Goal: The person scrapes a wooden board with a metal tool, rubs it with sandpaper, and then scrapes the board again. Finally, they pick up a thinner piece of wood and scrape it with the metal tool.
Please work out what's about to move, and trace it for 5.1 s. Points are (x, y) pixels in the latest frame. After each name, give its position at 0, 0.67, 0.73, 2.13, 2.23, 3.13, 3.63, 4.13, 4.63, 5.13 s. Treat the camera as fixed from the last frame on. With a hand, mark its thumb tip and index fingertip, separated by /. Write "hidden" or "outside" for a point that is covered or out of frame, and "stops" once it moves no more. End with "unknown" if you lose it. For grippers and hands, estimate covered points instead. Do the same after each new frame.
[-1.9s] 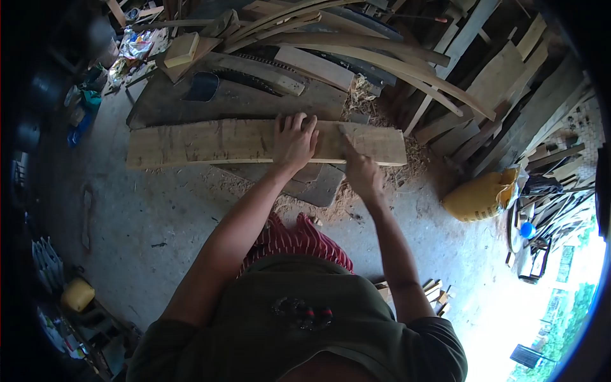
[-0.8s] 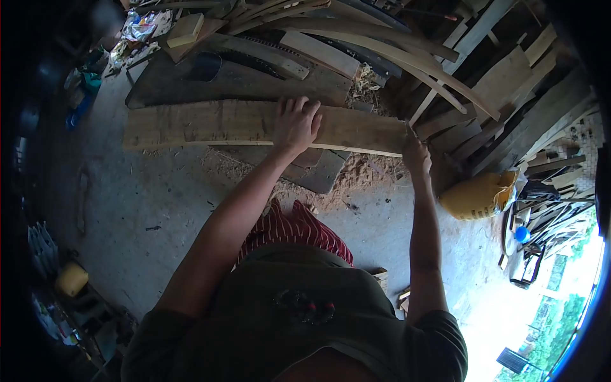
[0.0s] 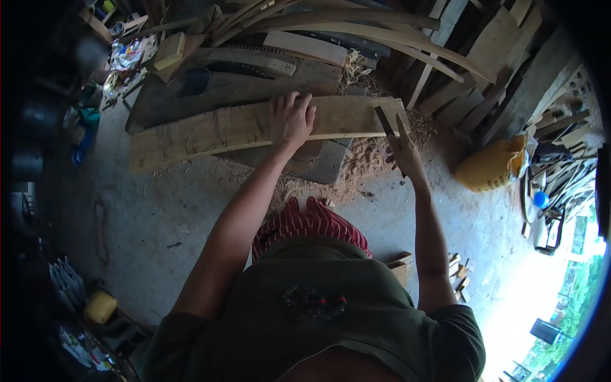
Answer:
small metal scraping knife: (387, 129) (381, 125) (394, 122) (367, 119) (401, 117) (357, 118) (391, 110) (377, 105) (373, 111) (347, 110)
left hand: (313, 108)/(309, 96) (314, 109)/(309, 96) (314, 108)/(309, 95) (314, 107)/(309, 95) (314, 108)/(309, 95) (314, 108)/(309, 96) (312, 108)/(310, 95) (272, 101)/(270, 85) (232, 109)/(229, 102) (233, 110)/(230, 102)
right hand: (390, 137)/(394, 119) (381, 138)/(385, 117) (393, 134)/(400, 114) (376, 135)/(378, 111) (390, 132)/(399, 109) (363, 132)/(365, 107) (382, 124)/(386, 103) (377, 118)/(384, 101) (368, 125)/(373, 102) (343, 130)/(349, 107)

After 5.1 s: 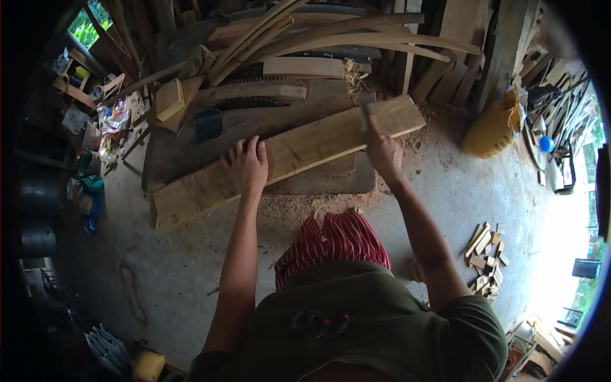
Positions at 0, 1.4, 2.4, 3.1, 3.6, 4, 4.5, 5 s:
small metal scraping knife: (368, 118) (387, 137) (358, 140) (385, 128) (382, 125) (381, 125) (352, 134) (357, 133)
right hand: (370, 139)/(369, 115) (388, 161)/(394, 136) (352, 164)/(358, 137) (375, 148)/(384, 124) (377, 144)/(383, 123) (377, 145)/(382, 123) (360, 153)/(363, 127) (365, 147)/(366, 119)

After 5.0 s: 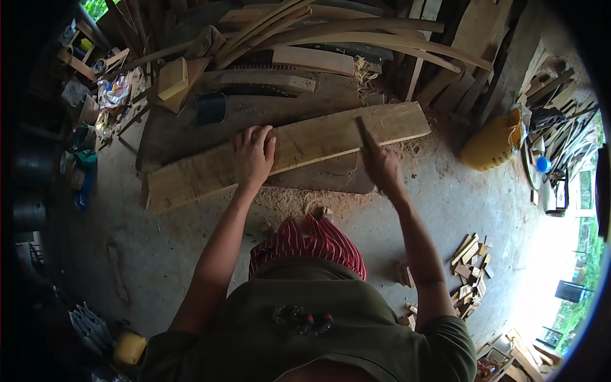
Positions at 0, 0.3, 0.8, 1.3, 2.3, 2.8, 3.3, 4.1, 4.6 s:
long wooden board with bark edge: (286, 147) (285, 147) (283, 145) (283, 145) (282, 141) (281, 137) (283, 127) (277, 130) (292, 127)
small metal scraping knife: (363, 133) (329, 139) (356, 132) (348, 139) (319, 157) (322, 133) (272, 136) (249, 142) (205, 153)
left hand: (272, 138)/(269, 127) (272, 137)/(268, 127) (255, 133)/(251, 119) (141, 190)/(134, 185) (152, 164)/(147, 141) (158, 174)/(147, 155) (160, 176)/(151, 158) stops
right hand: (370, 148)/(374, 120) (347, 159)/(343, 134) (355, 157)/(357, 135) (338, 162)/(338, 140) (309, 162)/(329, 141) (314, 150)/(330, 133) (272, 154)/(277, 126) (244, 158)/(255, 147) (201, 174)/(207, 160)

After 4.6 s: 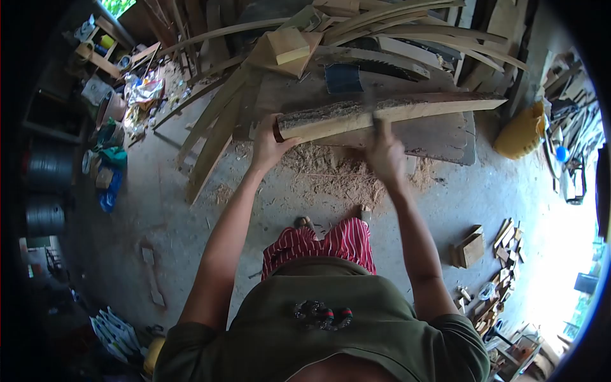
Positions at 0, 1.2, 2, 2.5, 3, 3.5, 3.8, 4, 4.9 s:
small metal scraping knife: (374, 115) (321, 120) (356, 116) (326, 121) (341, 120) (390, 110) (380, 113) (374, 116) (338, 120)
right hand: (369, 134)/(374, 122) (324, 140)/(328, 130) (341, 131)/(349, 125) (330, 135)/(336, 128) (338, 138)/(345, 117) (381, 126)/(382, 101) (382, 126)/(388, 106) (375, 126)/(383, 118) (332, 141)/(335, 119)

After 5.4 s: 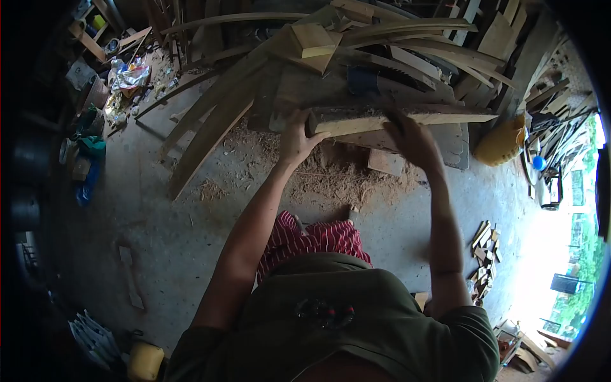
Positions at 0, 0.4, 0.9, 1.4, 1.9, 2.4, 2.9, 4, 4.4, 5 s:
long wooden board with bark edge: (391, 117) (397, 116) (400, 113) (399, 113) (399, 112) (401, 111) (408, 111) (438, 92) (429, 99) (424, 112)
small metal scraping knife: (390, 114) (400, 119) (344, 126) (402, 118) (368, 122) (363, 124) (409, 116) (424, 88) (408, 103) (408, 103)
left hand: (326, 133)/(315, 112) (327, 133)/(316, 113) (328, 133)/(316, 112) (327, 133)/(315, 113) (327, 133)/(315, 112) (327, 133)/(316, 112) (325, 134)/(315, 113) (344, 111)/(304, 110) (335, 107)/(303, 116) (322, 114)/(299, 122)
right hand: (385, 127)/(391, 118) (396, 131)/(403, 126) (362, 137)/(364, 123) (394, 132)/(399, 124) (374, 134)/(377, 123) (377, 136)/(379, 126) (406, 128)/(410, 125) (433, 83)/(423, 71) (423, 78)/(414, 71) (431, 94)/(421, 81)

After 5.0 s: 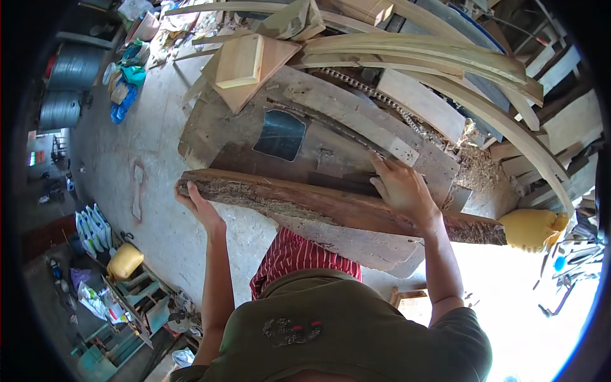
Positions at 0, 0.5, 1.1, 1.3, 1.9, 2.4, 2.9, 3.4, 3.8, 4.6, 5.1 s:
long wooden board with bark edge: (334, 207) (347, 213) (343, 210) (330, 206) (301, 201) (276, 212) (299, 214) (303, 221) stops
large dark cleaver: (339, 182) (339, 182) (339, 182) (339, 182) (371, 182) (344, 221) (344, 228) (364, 214) (363, 208) (345, 210) (341, 212)
small pale block: hidden hidden (390, 142) (378, 173) stops
left hand: (188, 184)/(180, 179) (189, 181)/(180, 179) (188, 181)/(180, 178) (188, 182)/(180, 179) (190, 181)/(181, 177) (188, 183)/(176, 177) (199, 197)/(186, 196) (311, 234)/(285, 223) (217, 226)/(206, 218) (337, 244)/(320, 224) (361, 239)/(361, 227)
right hand: (376, 180)/(375, 152) (393, 183)/(387, 171) (384, 167)/(384, 159) (390, 188)/(391, 182) (394, 187)/(402, 179) (372, 259)/(382, 233) (360, 258)/(351, 236) (383, 243)/(374, 235) (378, 246)/(370, 220) (372, 243)/(354, 218) (379, 241)/(356, 225)

